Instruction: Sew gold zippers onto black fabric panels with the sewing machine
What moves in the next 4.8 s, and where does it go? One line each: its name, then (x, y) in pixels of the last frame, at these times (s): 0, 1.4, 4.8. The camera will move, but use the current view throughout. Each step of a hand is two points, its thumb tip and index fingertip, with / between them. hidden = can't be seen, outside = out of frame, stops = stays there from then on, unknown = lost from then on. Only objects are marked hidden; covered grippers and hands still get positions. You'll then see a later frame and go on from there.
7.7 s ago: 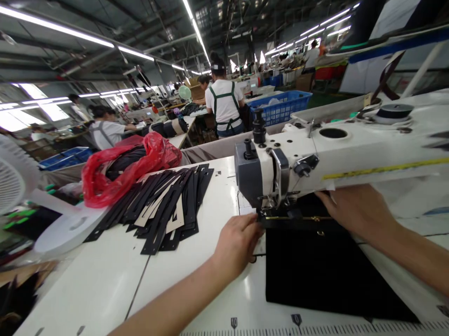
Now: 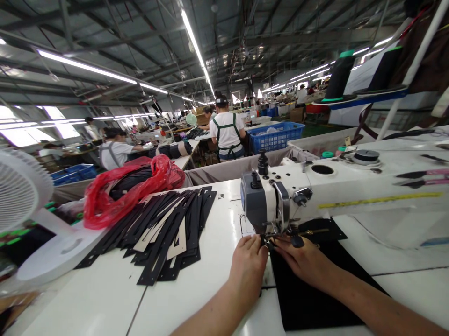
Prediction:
black fabric panel with gold zipper: (316, 273) (307, 296) (315, 295)
left hand: (266, 249)/(269, 252) (264, 287)/(272, 275) (267, 263)/(267, 267)
right hand: (279, 247)/(269, 243) (356, 334)/(325, 318) unknown

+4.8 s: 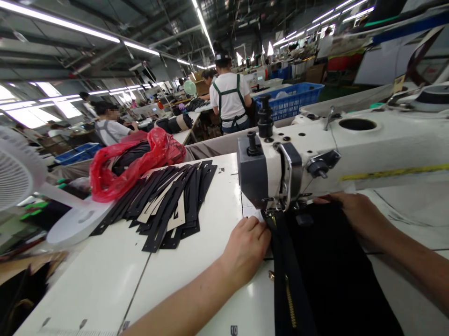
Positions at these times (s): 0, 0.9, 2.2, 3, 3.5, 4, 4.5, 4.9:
black fabric panel with gold zipper: (319, 271) (318, 267) (323, 271) (325, 264) (322, 262) (315, 263) (319, 254) (319, 249)
left hand: (269, 238)/(268, 240) (267, 238)/(270, 232) (274, 236)/(277, 232) (277, 264)/(285, 248) (285, 282)/(292, 265) (285, 298)/(293, 284) (294, 281)/(280, 272) (279, 263)/(279, 265)

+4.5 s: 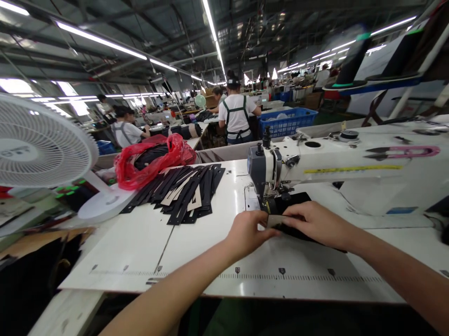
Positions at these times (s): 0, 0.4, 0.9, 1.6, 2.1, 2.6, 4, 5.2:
black fabric panel with gold zipper: (293, 217) (293, 213) (296, 215) (295, 228) (296, 231) (294, 225) (290, 211) (286, 207)
left hand: (278, 234)/(270, 231) (269, 223)/(269, 224) (271, 221)/(271, 222) (277, 256)/(279, 245) (274, 239)/(274, 224) (270, 232)/(271, 224) (262, 213)/(266, 211) (261, 219)/(263, 209)
right hand: (283, 218)/(286, 229) (290, 231)/(280, 220) (309, 224)/(298, 224) (288, 265)/(275, 250) (281, 237)/(273, 221) (279, 231)/(271, 215) (275, 201)/(271, 203) (276, 207)/(266, 207)

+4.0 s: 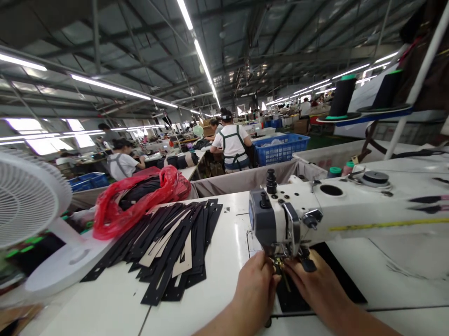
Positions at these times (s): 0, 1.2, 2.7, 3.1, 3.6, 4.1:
black fabric panel with gold zipper: (312, 275) (306, 271) (307, 262) (304, 260) (301, 256) (299, 254)
left hand: (274, 277)/(278, 273) (274, 292)/(275, 274) (279, 289)/(281, 283) (278, 280)/(281, 277) (276, 274)/(278, 275) (275, 270)/(275, 273)
right hand: (289, 261)/(284, 261) (292, 272)/(279, 269) (305, 292)/(285, 279) (303, 280)/(282, 272) (298, 269)/(282, 266) (293, 271)/(276, 263)

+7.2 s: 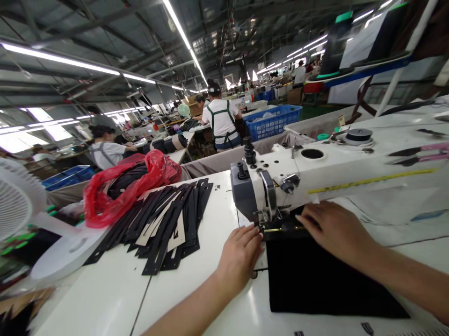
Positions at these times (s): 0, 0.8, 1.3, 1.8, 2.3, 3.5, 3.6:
black fabric panel with gold zipper: (319, 263) (314, 259) (311, 257) (312, 256) (310, 258) (308, 256) (311, 255)
left hand: (262, 246)/(267, 240) (262, 242)/(265, 241) (261, 242)/(263, 237) (258, 235)/(261, 233) (260, 238)/(263, 234) (258, 234)/(262, 234) (258, 234)/(262, 235)
right hand: (297, 231)/(298, 234) (276, 241)/(267, 231) (276, 242)/(267, 232) (276, 241)/(266, 233) (278, 238)/(266, 234) stops

